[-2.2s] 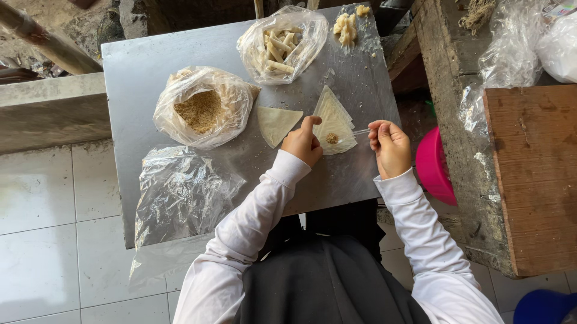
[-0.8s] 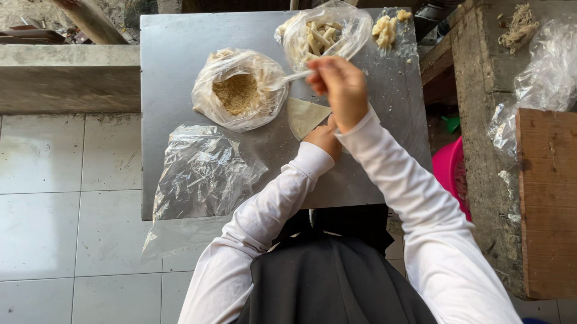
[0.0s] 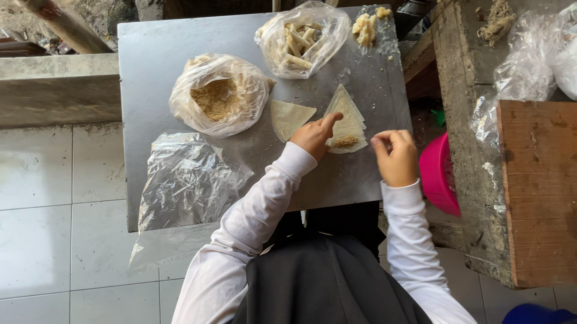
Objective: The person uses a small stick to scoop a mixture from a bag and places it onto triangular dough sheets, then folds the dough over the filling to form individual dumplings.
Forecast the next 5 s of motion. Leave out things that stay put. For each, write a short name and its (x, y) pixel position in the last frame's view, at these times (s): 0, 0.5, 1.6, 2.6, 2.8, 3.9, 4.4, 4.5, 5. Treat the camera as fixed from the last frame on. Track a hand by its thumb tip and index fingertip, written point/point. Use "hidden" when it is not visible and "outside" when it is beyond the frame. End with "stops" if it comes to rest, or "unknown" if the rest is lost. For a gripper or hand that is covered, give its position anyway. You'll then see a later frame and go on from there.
triangular dough sheet: (345, 123) (345, 123) (366, 124) (357, 128) (357, 129) (356, 130) (357, 132) (355, 133) (341, 122)
left hand: (327, 144)/(339, 116) (326, 143)/(342, 125) (347, 145)/(354, 123) (335, 136)/(339, 119) (340, 142)/(343, 126) (339, 132)/(338, 118) (336, 130)/(338, 116) (335, 128)/(339, 117) (332, 131)/(326, 110)
right hand: (373, 138)/(377, 137) (361, 143)/(366, 142) (352, 146)/(351, 139) (346, 135)/(353, 128) (352, 139)/(354, 133) (346, 129)/(352, 123) (346, 125)/(350, 121) (347, 126)/(349, 122) (332, 101)/(345, 94)

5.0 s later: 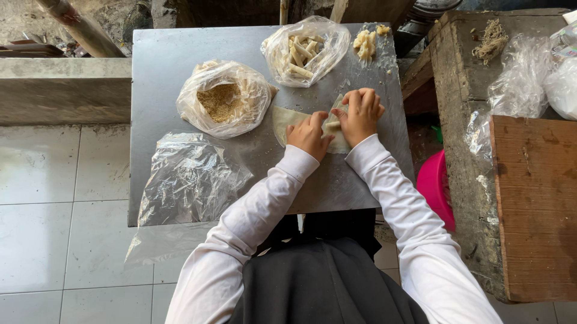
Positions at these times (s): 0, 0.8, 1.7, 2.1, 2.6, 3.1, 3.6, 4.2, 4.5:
small clear plastic spoon: hidden hidden hidden hidden (328, 87) (362, 131) (370, 135) (228, 104) (228, 104)
left hand: (332, 138)/(326, 118) (326, 147)/(319, 123) (335, 143)/(332, 127) (335, 137)/(332, 127) (328, 145)/(323, 116) (327, 140)/(325, 117) (327, 140)/(323, 116) (331, 138)/(328, 120) (335, 140)/(336, 120)
right hand: (333, 110)/(345, 103) (271, 72)/(276, 40) (228, 85)/(227, 88) (261, 65)/(253, 72) (360, 72)/(350, 75) (384, 123)/(375, 126) (393, 131)/(388, 131) (231, 114)/(227, 83) (355, 123)/(359, 115)

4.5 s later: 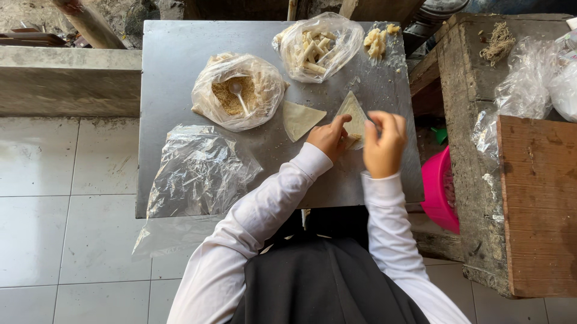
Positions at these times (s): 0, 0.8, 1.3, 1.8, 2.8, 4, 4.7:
left hand: (344, 140)/(346, 120) (347, 150)/(352, 121) (347, 150)/(353, 121) (348, 149)/(355, 121) (353, 143)/(356, 121) (349, 133)/(352, 123) (345, 126)/(342, 112)
right hand: (368, 122)/(372, 115) (374, 143)/(380, 139) (367, 140)/(368, 138) (359, 140)/(359, 136) (358, 140)/(357, 134) (357, 135)/(359, 133) (352, 128)/(359, 125)

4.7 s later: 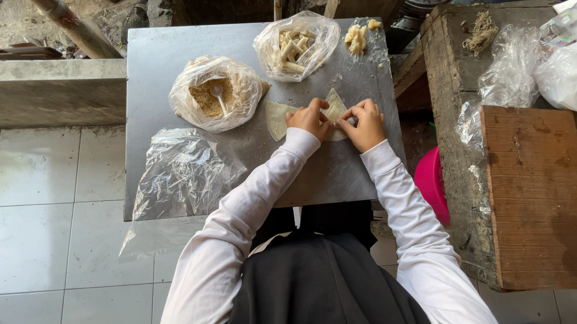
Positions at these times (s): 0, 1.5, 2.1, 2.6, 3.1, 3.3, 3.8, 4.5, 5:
small clear plastic spoon: (221, 100) (221, 100) hidden hidden (219, 83) (231, 77) (227, 79) (242, 82) (336, 89)
triangular dough sheet: (335, 119) (328, 44) hidden hidden hidden hidden hidden hidden hidden
left hand: (330, 120)/(326, 106) (323, 132)/(318, 108) (327, 131)/(330, 114) (327, 132)/(330, 114) (328, 130)/(330, 111) (328, 130)/(331, 112) (327, 131)/(331, 113) (327, 131)/(329, 112) (321, 129)/(315, 104)
right hand: (338, 122)/(344, 119) (338, 39)/(336, 43) (221, 97)/(217, 102) (205, 78)/(195, 80) (217, 77)/(216, 77) (232, 71)/(229, 68) (226, 76)/(225, 73) (254, 60)/(248, 71) (365, 73)/(353, 80)

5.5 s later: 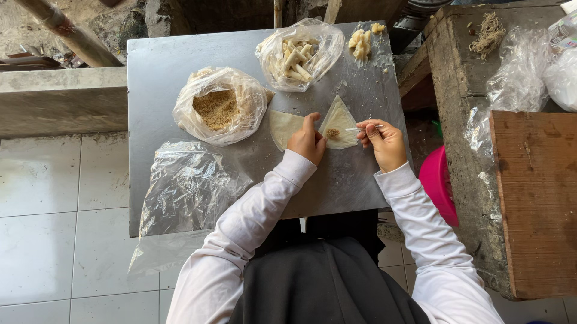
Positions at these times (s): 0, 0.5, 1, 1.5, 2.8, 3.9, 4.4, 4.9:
small clear plastic spoon: (352, 130) (354, 138) (246, 104) (226, 115) stops
left hand: (322, 139)/(317, 115) (322, 138)/(318, 115) (323, 132)/(321, 113) (330, 137)/(331, 116) (332, 142)/(340, 122) (332, 130)/(335, 117) (333, 130)/(324, 116) (336, 124)/(327, 115)
right hand: (369, 126)/(360, 127) (374, 143)/(368, 139) (246, 109)/(240, 95) (360, 136)/(365, 129) (341, 151)/(338, 138) (341, 132)/(344, 125) (336, 131)/(344, 125) (336, 127)/(344, 123)

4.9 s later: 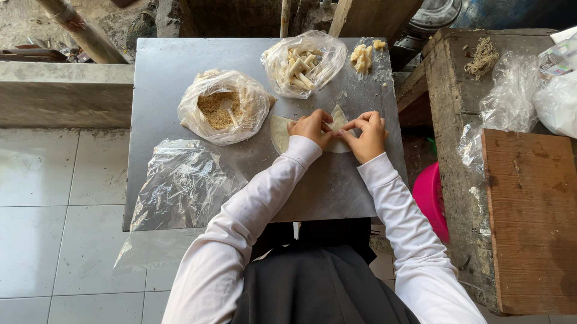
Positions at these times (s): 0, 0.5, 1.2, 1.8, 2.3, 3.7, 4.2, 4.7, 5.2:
small clear plastic spoon: (232, 114) (232, 114) (232, 114) (232, 114) (229, 96) (328, 96) (355, 133) (364, 132) (230, 104)
triangular dough sheet: (338, 127) (339, 127) (335, 115) hidden hidden hidden hidden hidden hidden
left hand: (337, 131)/(329, 121) (334, 132)/(331, 120) (324, 144)/(322, 123) (335, 140)/(335, 125) (341, 145)/(340, 128) (323, 137)/(324, 116) (322, 137)/(323, 116) (322, 135)/(322, 115) (323, 138)/(320, 123)
right hand: (338, 134)/(345, 130) (342, 133)/(346, 130) (338, 119)/(342, 111) (242, 109)/(230, 107) (221, 95)/(224, 93) (358, 88)/(351, 89) (370, 130)/(365, 129) (381, 133)/(378, 130) (238, 118)/(232, 92)

